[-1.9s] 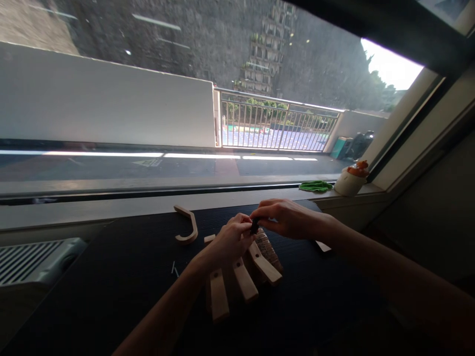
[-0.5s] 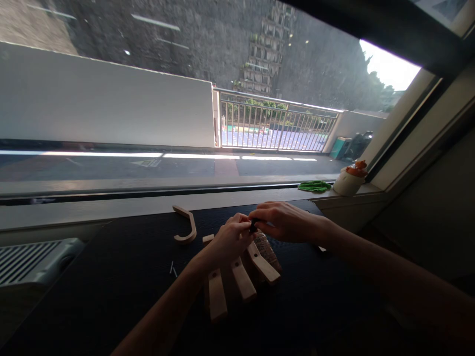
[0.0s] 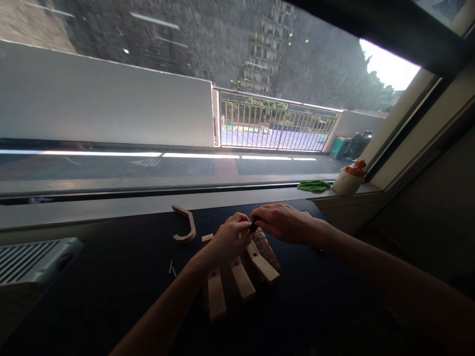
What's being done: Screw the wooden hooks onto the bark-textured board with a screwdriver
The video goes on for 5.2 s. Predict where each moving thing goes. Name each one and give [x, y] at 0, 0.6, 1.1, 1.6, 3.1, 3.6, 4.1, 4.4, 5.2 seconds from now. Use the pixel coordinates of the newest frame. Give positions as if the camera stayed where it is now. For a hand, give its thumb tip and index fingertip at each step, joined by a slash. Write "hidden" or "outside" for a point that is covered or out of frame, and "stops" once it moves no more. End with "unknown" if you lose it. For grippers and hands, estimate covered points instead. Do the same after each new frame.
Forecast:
bark-textured board with three wooden hooks: [242, 272] [242, 272] [242, 272] [242, 273] [258, 293] [252, 293] [255, 291] [253, 276] [223, 205]
black-handled screwdriver: [254, 224] [254, 219] [253, 223] [253, 217] [301, 286] [310, 281] [317, 277] [295, 263] [264, 184]
left hand: [256, 234]/[255, 238] [253, 234]/[256, 237] [255, 233]/[256, 236] [254, 234]/[257, 233] [229, 269]/[223, 275] [225, 268]/[218, 278] [226, 273]/[220, 279] [222, 264]/[225, 258] [201, 210]/[207, 203]
right hand: [259, 226]/[258, 226] [253, 220]/[254, 220] [259, 223]/[251, 223] [253, 220]/[255, 219] [302, 293]/[292, 279] unknown

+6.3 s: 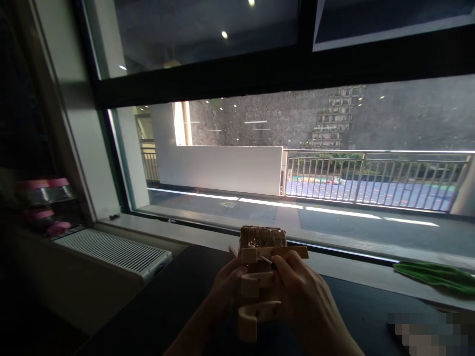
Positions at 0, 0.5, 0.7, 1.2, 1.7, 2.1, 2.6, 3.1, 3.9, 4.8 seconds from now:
bark-textured board with three wooden hooks: [260, 274] [246, 261] [245, 260] [245, 260] [246, 260] [247, 263] [245, 262] [245, 263] [244, 261] [242, 259]
black-handled screwdriver: [272, 264] [257, 276] [256, 273] [257, 274] [263, 278] [260, 273] [260, 274] [265, 274] [262, 271] [256, 267]
left hand: [248, 267]/[254, 256] [244, 267]/[240, 252] [243, 266]/[236, 250] [243, 268]/[236, 249] [245, 269]/[238, 251] [248, 270]/[241, 254] [247, 269]/[239, 254] [247, 267]/[240, 252] [243, 267]/[236, 253] [241, 266]/[235, 252]
right hand: [282, 278]/[271, 270] [269, 293]/[255, 282] [269, 292]/[257, 285] [265, 288]/[257, 281] [267, 282]/[262, 281] [274, 286]/[264, 284] [270, 284]/[263, 281] [271, 282]/[263, 272] [268, 279]/[261, 270] [266, 281]/[258, 277]

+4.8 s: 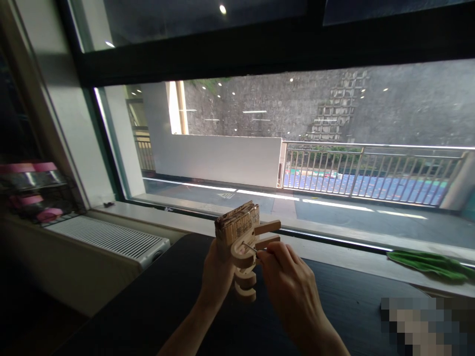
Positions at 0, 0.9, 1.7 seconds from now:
black-handled screwdriver: [257, 252] [266, 255] [261, 257]

